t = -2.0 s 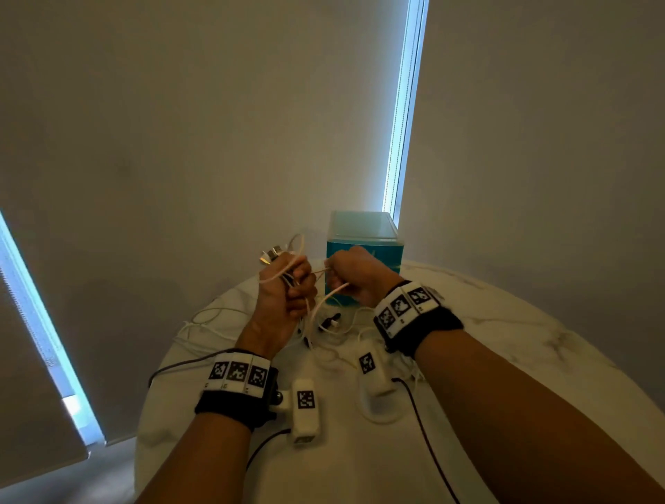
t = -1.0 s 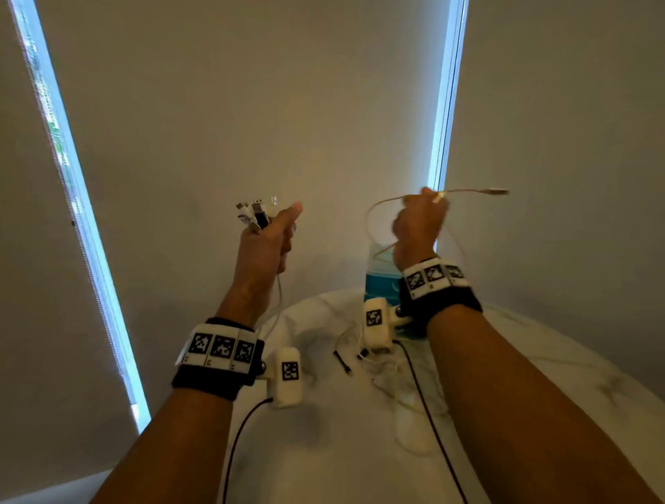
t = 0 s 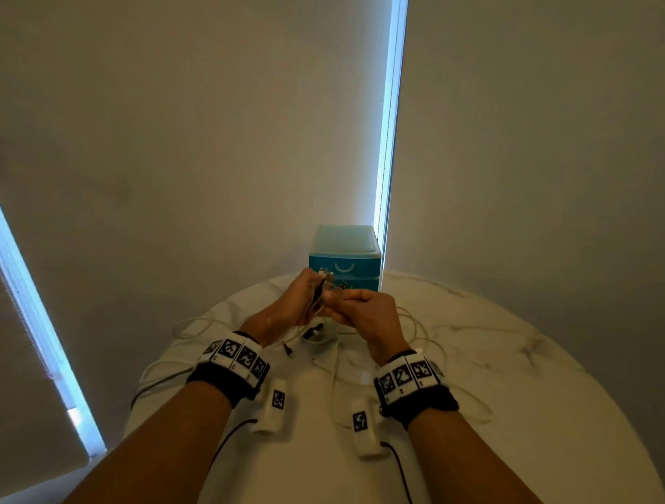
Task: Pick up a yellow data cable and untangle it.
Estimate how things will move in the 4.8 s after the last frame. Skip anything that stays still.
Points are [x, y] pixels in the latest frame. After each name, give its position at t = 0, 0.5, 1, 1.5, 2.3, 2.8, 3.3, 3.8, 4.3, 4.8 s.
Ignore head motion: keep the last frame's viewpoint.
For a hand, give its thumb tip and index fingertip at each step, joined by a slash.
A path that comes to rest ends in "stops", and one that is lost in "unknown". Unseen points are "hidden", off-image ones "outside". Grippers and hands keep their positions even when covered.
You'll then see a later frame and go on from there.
bundle of data cables: [317, 293] [320, 293] [299, 300] [235, 288] [228, 284] [275, 361] [324, 335] [315, 326] [313, 319] [285, 315]
left hand: [323, 282]/[333, 294] [310, 243]/[316, 304] [308, 235]/[309, 299] [193, 334]/[178, 336] [148, 256]/[148, 259] [211, 330]/[225, 314] [351, 316]/[341, 320] [337, 278]/[330, 281] [341, 290]/[338, 291] [317, 251]/[309, 289]
right hand: [325, 295]/[330, 297] [314, 295]/[324, 295] [301, 264]/[305, 261] [306, 216]/[314, 232] [333, 232]/[329, 255] [362, 283]/[362, 310] [365, 283]/[362, 311] [344, 272]/[338, 302] [346, 275]/[342, 300] [358, 258]/[348, 280]

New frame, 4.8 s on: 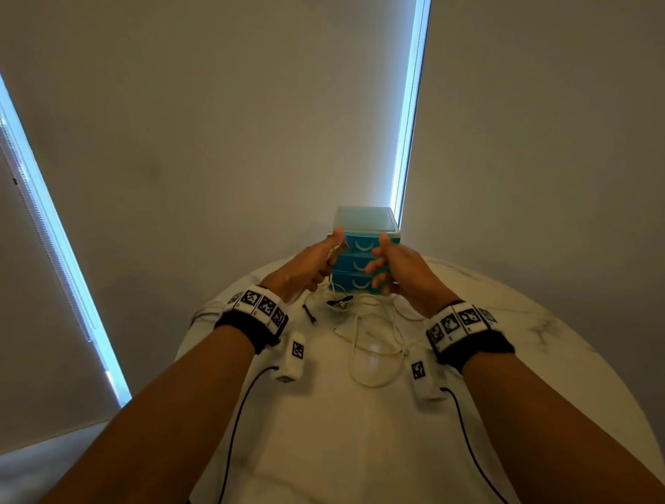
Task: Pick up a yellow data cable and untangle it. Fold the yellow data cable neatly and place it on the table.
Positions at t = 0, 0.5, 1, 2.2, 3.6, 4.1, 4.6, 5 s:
bundle of data cables: [312, 286] [336, 280] [378, 314] [346, 264] [350, 271] [367, 288] [331, 252] [362, 270]
yellow data cable: [369, 366] [369, 366] [369, 366] [353, 339] [380, 315] [389, 309] [311, 271] [329, 288]
left hand: [343, 227]/[334, 262] [359, 280]/[343, 295] [410, 328]/[387, 337] [373, 267]/[374, 268] [379, 275]/[369, 281] [396, 308]/[376, 305] [361, 249]/[366, 248] [391, 278]/[396, 272]
right hand: [381, 235]/[370, 256] [409, 297]/[396, 302] [430, 313]/[427, 324] [381, 285]/[385, 283] [417, 266]/[414, 251] [392, 269]/[386, 248] [405, 276]/[402, 263] [375, 302]/[360, 297]

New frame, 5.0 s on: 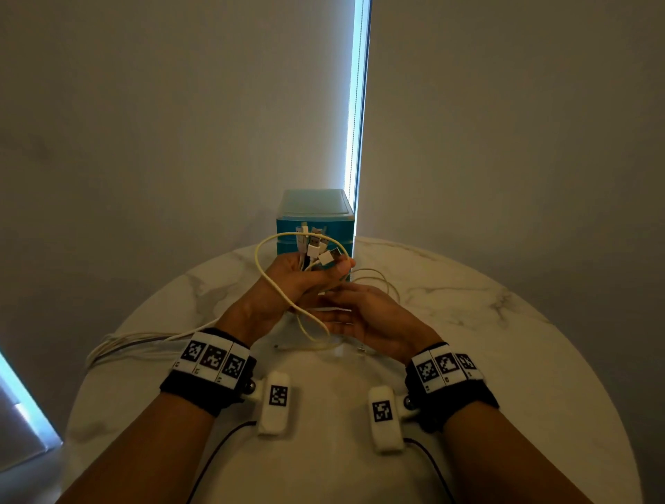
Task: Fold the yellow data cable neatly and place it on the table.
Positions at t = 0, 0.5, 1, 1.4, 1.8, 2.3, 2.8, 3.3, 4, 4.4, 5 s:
bundle of data cables: [311, 258] [298, 257] [265, 237] [280, 235] [143, 167] [58, 118] [284, 248] [297, 264] [294, 260] [289, 254] [309, 274]
yellow data cable: [272, 283] [361, 309] [342, 263] [331, 255] [319, 231] [139, 220] hidden hidden hidden hidden hidden
white data cable: [367, 340] [367, 340] [367, 340] [367, 340] [367, 340] [367, 340] [367, 340] [367, 340] [330, 326] [333, 288] [323, 301]
left hand: [344, 265]/[349, 258] [327, 263]/[328, 270] [301, 236]/[309, 241] [312, 236]/[314, 238] [184, 153]/[188, 182] [114, 133]/[113, 151] [278, 236]/[295, 262] [295, 250]/[307, 273] [314, 265]/[302, 275] [300, 252]/[304, 262] [319, 243]/[326, 282]
right hand: [329, 293]/[312, 289] [370, 263]/[368, 243] [335, 293]/[328, 278] [366, 211]/[351, 212] [475, 215]/[471, 204] [252, 221]/[236, 229] [336, 235]/[324, 240] [358, 277]/[353, 281] [369, 341]/[361, 330] [351, 258]/[341, 253] [339, 267]/[337, 260]

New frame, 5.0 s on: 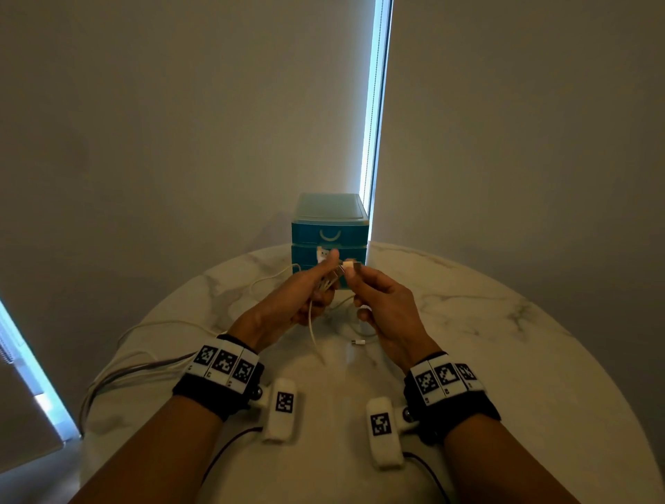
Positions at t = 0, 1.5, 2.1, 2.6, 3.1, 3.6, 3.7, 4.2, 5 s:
bundle of data cables: [323, 279] [282, 185] [268, 185] [280, 208] [112, 135] [183, 173] [237, 208] [314, 262] [295, 264]
white data cable: [338, 307] [354, 233] [321, 258] [314, 245] [305, 239] hidden hidden hidden hidden
left hand: [334, 248]/[340, 286] [330, 195]/[320, 208] [305, 186]/[311, 200] [316, 232]/[306, 242] [138, 112]/[169, 153] [217, 175]/[211, 195] [269, 223]/[261, 227] [330, 281]/[339, 252] [305, 280]/[298, 284]
right hand: [352, 272]/[351, 265] [392, 181]/[378, 182] [362, 284]/[337, 262] [345, 202]/[337, 215] [437, 174]/[430, 167] [275, 243]/[262, 247] [301, 228]/[289, 241] [291, 235]/[314, 232] [303, 219]/[306, 234]

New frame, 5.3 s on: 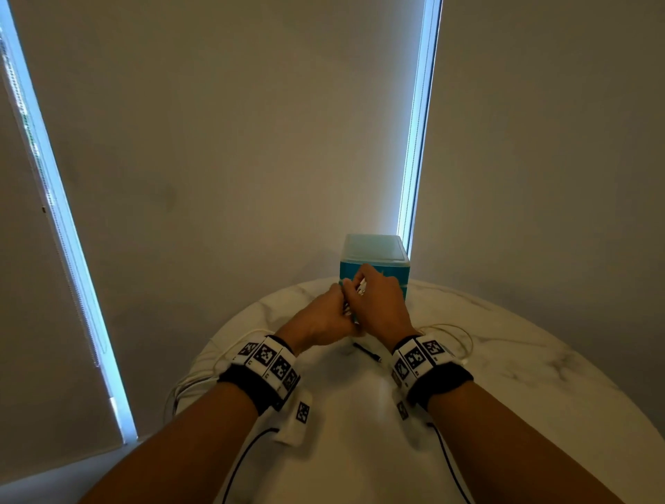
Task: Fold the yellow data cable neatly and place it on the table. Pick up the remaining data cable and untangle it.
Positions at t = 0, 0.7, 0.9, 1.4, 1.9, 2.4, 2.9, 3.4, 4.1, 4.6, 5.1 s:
bundle of data cables: [351, 303] [300, 314] [290, 300] [295, 335] [367, 303] [345, 291] [376, 315] [367, 305] [360, 301] [376, 290] [380, 305]
beige data cable: [453, 335] [453, 335] [453, 335] [453, 335] [453, 335] [453, 335] [439, 336] [410, 333] [410, 331] [405, 346] [400, 360]
left hand: [366, 329]/[361, 302] [249, 344]/[226, 354] [224, 310]/[203, 318] [175, 387]/[180, 335] [382, 261]/[387, 309] [375, 290]/[360, 306] [400, 325]/[381, 335] [388, 306]/[378, 321] [386, 305]/[384, 302] [382, 286]/[397, 300] [377, 283]/[392, 318]
right hand: [346, 277]/[356, 283] [382, 260]/[387, 261] [377, 264]/[381, 263] [401, 289]/[405, 289] [375, 264]/[384, 273] [413, 313]/[413, 319] [459, 360]/[457, 358] [438, 335]/[439, 326] [449, 294]/[454, 285] [401, 313]/[408, 300] [397, 297]/[392, 301]

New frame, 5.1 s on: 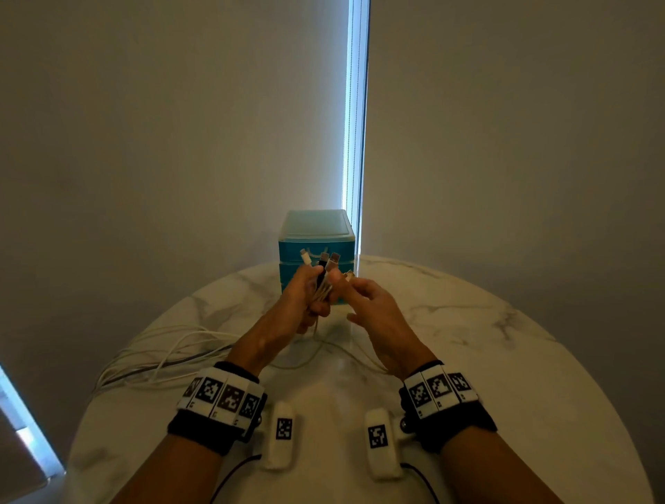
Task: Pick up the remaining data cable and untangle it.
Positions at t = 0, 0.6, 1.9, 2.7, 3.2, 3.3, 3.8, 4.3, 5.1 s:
bundle of data cables: [320, 286] [337, 314] [252, 296] [294, 309] [342, 335] [344, 342] [344, 349] [348, 346] [344, 353]
beige data cable: [338, 348] [321, 365] hidden hidden hidden hidden hidden hidden hidden
left hand: [314, 261]/[335, 298] [335, 253]/[363, 308] [128, 360]/[111, 314] [263, 268]/[250, 321] [379, 262]/[384, 273] [383, 262]/[392, 279] [362, 281]/[368, 278] [379, 292]/[380, 283] [367, 281]/[368, 278]
right hand: [337, 275]/[335, 280] [346, 266]/[321, 284] [373, 191]/[391, 215] [334, 265]/[361, 266] [328, 311]/[329, 303] [337, 315]/[334, 307] [334, 315]/[334, 298] [351, 311]/[345, 298] [328, 321]/[330, 305]

